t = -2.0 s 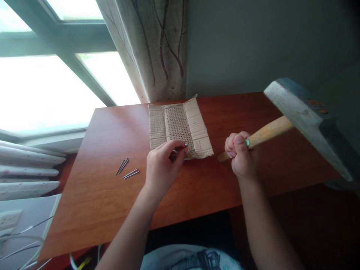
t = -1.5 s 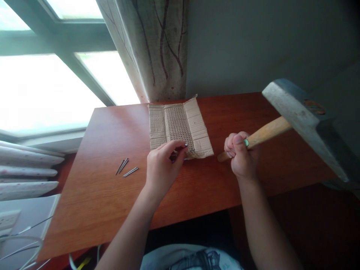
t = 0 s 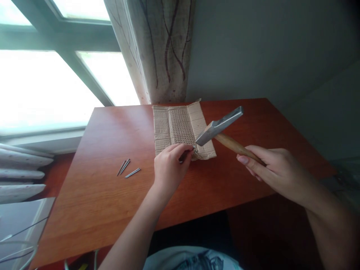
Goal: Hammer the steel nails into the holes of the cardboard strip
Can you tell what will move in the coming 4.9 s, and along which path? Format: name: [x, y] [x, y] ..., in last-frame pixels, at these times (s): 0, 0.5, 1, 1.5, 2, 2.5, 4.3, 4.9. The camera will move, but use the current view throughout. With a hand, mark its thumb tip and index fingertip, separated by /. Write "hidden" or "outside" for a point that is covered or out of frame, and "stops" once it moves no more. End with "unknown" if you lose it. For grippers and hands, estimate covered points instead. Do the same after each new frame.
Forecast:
wooden-handled hammer: [226, 141] [222, 142] [219, 145] [216, 148] [222, 149] [217, 152] [261, 141] [281, 129]
right hand: [239, 159]/[251, 170] [237, 160]/[246, 168] [234, 162]/[242, 169] [230, 163]/[237, 170] [235, 166]/[241, 173] [227, 167]/[231, 173] [241, 152]/[245, 163] [247, 130]/[243, 148]

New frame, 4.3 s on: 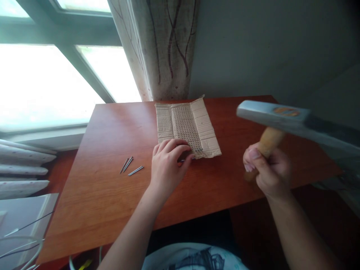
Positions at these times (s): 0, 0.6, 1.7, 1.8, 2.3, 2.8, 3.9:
wooden-handled hammer: [271, 140] [294, 126] [287, 127] [288, 127] [289, 127] [292, 131] [302, 136]
steel nail: [124, 165] [124, 165] hidden hidden [125, 162] [126, 161] [193, 145]
left hand: [191, 153]/[191, 151] [191, 153]/[192, 151] [136, 154]/[134, 153] [129, 157]/[125, 160] [127, 159]/[123, 164] [127, 158]/[122, 162] [190, 148]/[191, 148]
right hand: [249, 150]/[252, 162] [257, 127]/[250, 147] [249, 131]/[246, 151] [248, 131]/[246, 151] [247, 131]/[246, 152] [249, 133]/[246, 153] [254, 134]/[252, 155]

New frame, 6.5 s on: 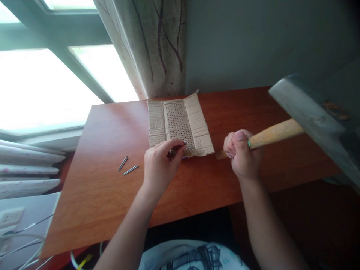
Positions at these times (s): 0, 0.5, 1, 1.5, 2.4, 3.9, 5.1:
wooden-handled hammer: [285, 130] [217, 133] [211, 141] [208, 142] [210, 144] [295, 129] [291, 125]
left hand: [181, 148]/[183, 147] [181, 149]/[184, 147] [181, 149]/[185, 148] [181, 149]/[184, 149] [180, 152]/[181, 149] [179, 152]/[181, 150] [131, 169]/[129, 167]
right hand: [237, 131]/[238, 151] [225, 150]/[237, 160] [224, 157]/[236, 164] [223, 158]/[237, 167] [223, 160]/[234, 168] [251, 124]/[246, 144] [246, 125]/[243, 146]

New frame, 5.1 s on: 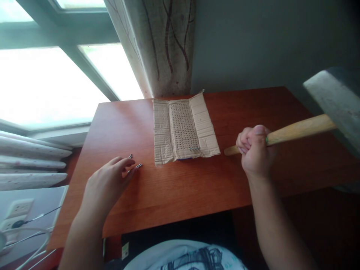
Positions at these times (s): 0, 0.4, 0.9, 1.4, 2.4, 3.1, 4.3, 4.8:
wooden-handled hammer: [308, 127] [305, 128] [308, 129] [312, 131] [312, 132] [313, 135] [309, 133] [229, 133]
steel nail: [138, 166] [134, 163] [132, 160] [132, 158] [142, 148] [184, 144] [187, 146] [190, 148]
left hand: [135, 166]/[133, 164] [132, 165]/[131, 167] [130, 161]/[127, 165] [130, 160]/[127, 164] [146, 155]/[143, 152] [183, 147]/[184, 146] [184, 148]/[185, 148] [185, 149]/[186, 149]
right hand: [257, 125]/[252, 147] [255, 126]/[251, 148] [256, 126]/[252, 148] [256, 125]/[252, 148] [255, 126]/[251, 149] [255, 127]/[252, 150] [254, 127]/[251, 149] [227, 146]/[240, 154]

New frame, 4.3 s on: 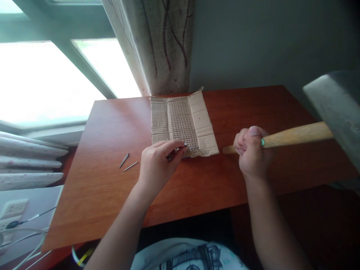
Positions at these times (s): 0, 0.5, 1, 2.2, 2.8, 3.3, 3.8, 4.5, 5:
wooden-handled hammer: [307, 133] [228, 132] [215, 142] [221, 146] [213, 148] [214, 149] [216, 148] [297, 108] [295, 116]
left hand: [182, 148]/[183, 148] [183, 149]/[185, 149] [183, 148]/[185, 150] [182, 151]/[184, 151] [181, 153]/[183, 138] [181, 153]/[183, 140] [182, 151]/[184, 144] [181, 152]/[184, 147] [165, 153]/[169, 151]
right hand: [252, 127]/[249, 149] [226, 145]/[238, 154] [229, 156]/[244, 166] [229, 162]/[244, 173] [224, 161]/[235, 169] [222, 161]/[233, 169] [225, 161]/[235, 170] [255, 129]/[254, 140] [249, 121]/[239, 128]

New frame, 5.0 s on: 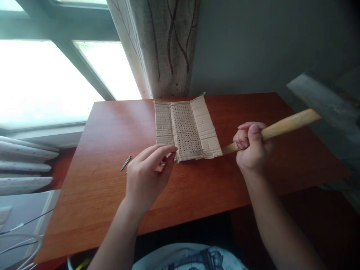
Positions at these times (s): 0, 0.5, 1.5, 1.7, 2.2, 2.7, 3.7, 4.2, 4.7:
wooden-handled hammer: [296, 121] [292, 116] [284, 129] [284, 130] [286, 129] [292, 132] [287, 136] [263, 133] [244, 132]
steel nail: [133, 168] [133, 168] [152, 158] [183, 148] [186, 148] stops
left hand: [172, 155]/[176, 153] [132, 166]/[133, 162] [158, 162]/[155, 159] [182, 153]/[182, 151] [183, 151]/[185, 150] stops
right hand: [254, 125]/[243, 131] [249, 124]/[243, 138] [242, 132]/[236, 143] [242, 132]/[236, 142] [243, 132]/[237, 142] [245, 133]/[239, 144] [242, 135]/[236, 144] unknown

